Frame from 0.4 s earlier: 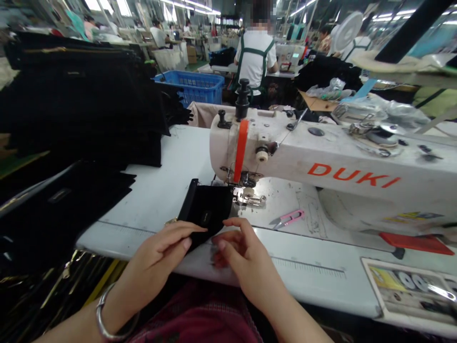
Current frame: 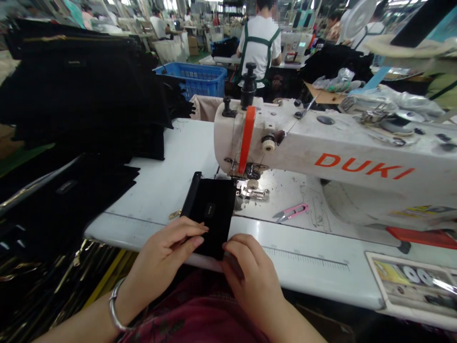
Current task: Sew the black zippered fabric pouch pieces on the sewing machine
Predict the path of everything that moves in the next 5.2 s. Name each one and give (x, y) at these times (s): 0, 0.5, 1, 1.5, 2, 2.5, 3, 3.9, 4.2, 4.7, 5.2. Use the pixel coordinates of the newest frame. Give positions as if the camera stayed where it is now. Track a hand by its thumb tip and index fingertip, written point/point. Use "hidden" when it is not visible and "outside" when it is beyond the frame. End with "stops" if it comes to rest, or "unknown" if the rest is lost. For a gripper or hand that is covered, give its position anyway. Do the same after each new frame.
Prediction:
black zippered fabric pouch: (209, 215) (209, 216) (209, 216) (209, 214) (212, 196) (212, 177) (209, 163) (193, 175) (195, 195) (197, 202) (196, 179)
left hand: (199, 237)/(207, 236) (210, 262)/(223, 257) (213, 266)/(224, 258) (215, 262)/(221, 265) (218, 237)/(230, 236) (225, 211)/(231, 211) (230, 189)/(234, 190) (228, 192)/(231, 194) (229, 209)/(232, 201) (230, 230)/(237, 217) (230, 207)/(235, 197)
right hand: (228, 258)/(222, 248) (230, 268)/(223, 267) (231, 267)/(224, 269) (228, 266)/(220, 261) (232, 247)/(224, 241) (236, 223)/(229, 214) (239, 213)/(234, 199) (239, 211)/(231, 201) (243, 211)/(233, 205) (246, 216)/(234, 214) (247, 209)/(235, 199)

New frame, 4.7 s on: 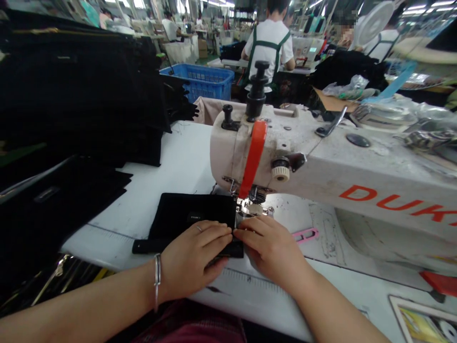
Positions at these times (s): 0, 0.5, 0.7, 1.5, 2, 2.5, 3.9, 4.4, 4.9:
black zippered fabric pouch: (191, 219) (192, 191) (194, 183) (192, 185) (193, 181) (196, 180) outside hidden hidden
black zippered fabric pouch: (49, 208) (49, 208) (49, 208) (49, 208) (49, 208) (49, 208) (49, 208) (55, 203) outside
left hand: (226, 255)/(235, 239) (229, 225)/(235, 214) (226, 219)/(232, 212) (231, 212)/(233, 215) (233, 205)/(234, 208) (231, 204)/(234, 206) outside (50, 186)/(40, 190) outside
right hand: (246, 238)/(233, 235) (248, 229)/(235, 215) (250, 224)/(240, 216) (244, 223)/(236, 219) (246, 219)/(237, 211) (247, 219)/(237, 211) unknown

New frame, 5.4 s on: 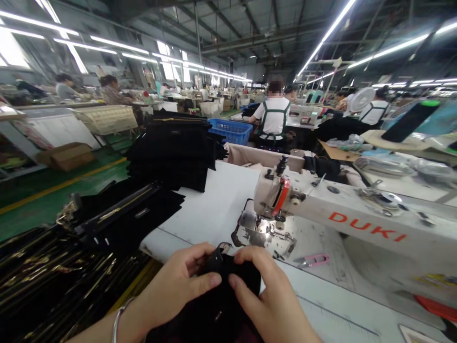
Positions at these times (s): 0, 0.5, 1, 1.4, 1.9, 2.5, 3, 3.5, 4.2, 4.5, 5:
black zippered fabric pouch: (218, 305) (227, 308) (199, 306) (223, 226) (226, 223) (226, 222) (228, 221) (231, 220) (230, 222) (230, 216) (234, 215)
left hand: (221, 279)/(223, 264) (228, 276)/(229, 269) (229, 263)/(228, 263) (248, 219)/(247, 215) (250, 236)/(259, 228) (250, 235)/(261, 228) (248, 260)/(259, 237) (247, 242)/(256, 237) (250, 250)/(260, 248) (249, 247)/(260, 243) (252, 246)/(257, 247)
right hand: (240, 278)/(238, 272) (250, 286)/(253, 291) (245, 300)/(228, 296) (246, 248)/(245, 249) (260, 251)/(253, 248) (259, 252)/(251, 249) (263, 255)/(254, 250) (271, 237)/(270, 234) (259, 263)/(256, 264) (259, 257)/(255, 257) (261, 260)/(257, 258)

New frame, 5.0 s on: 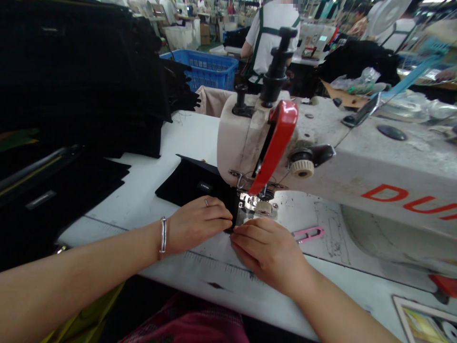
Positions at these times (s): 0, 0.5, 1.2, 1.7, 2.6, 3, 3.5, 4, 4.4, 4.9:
black zippered fabric pouch: (200, 189) (200, 181) (197, 162) (206, 261) (206, 230) (207, 231) (207, 226) (208, 217) (209, 214) (212, 189)
left hand: (226, 227)/(233, 227) (225, 217)/(232, 217) (232, 191)/(236, 193) (218, 210)/(237, 207) (209, 294)/(226, 279) (215, 298)/(228, 287) (211, 286)/(222, 287) (214, 267)/(222, 269) (213, 268)/(224, 271) (223, 231)/(230, 233)
right hand: (237, 245)/(232, 242) (242, 234)/(233, 224) (241, 229)/(234, 214) (244, 234)/(229, 218) (236, 304)/(224, 296) (236, 310)/(225, 307) (234, 307)/(223, 295) (235, 301)/(220, 285) (239, 294)/(222, 282) (239, 262)/(226, 245)

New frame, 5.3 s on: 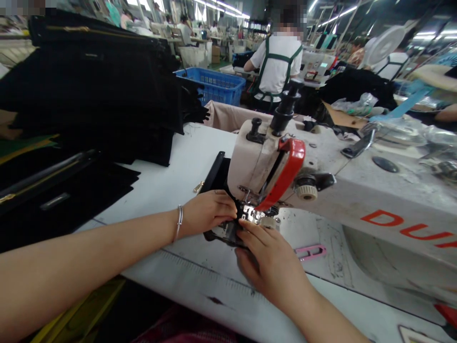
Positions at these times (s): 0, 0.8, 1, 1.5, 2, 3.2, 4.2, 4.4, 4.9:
black zippered fabric pouch: (218, 181) (215, 172) (214, 169) (193, 211) (194, 223) (200, 201) (201, 190) (201, 187) (200, 184)
right hand: (243, 250)/(236, 236) (270, 218)/(269, 220) (278, 209)/(275, 212) (268, 224)/(266, 227) (255, 240)/(248, 240) (252, 243)/(239, 225) (249, 233)/(241, 230) (251, 231)/(241, 226) (252, 230)/(242, 219)

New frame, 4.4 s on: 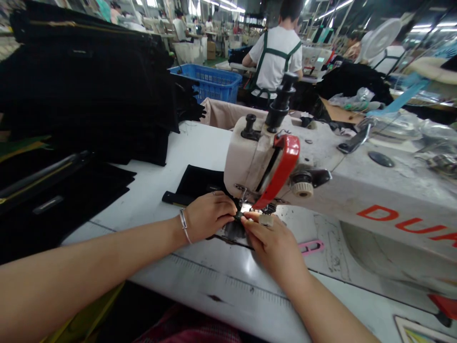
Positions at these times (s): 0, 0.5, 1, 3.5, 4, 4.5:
black zippered fabric pouch: (49, 209) (49, 209) (49, 209) (64, 193) (154, 331) outside
left hand: (236, 216)/(237, 217) (237, 210)/(237, 211) (236, 210)/(236, 211) outside outside/(162, 316) (162, 328)/(171, 303)

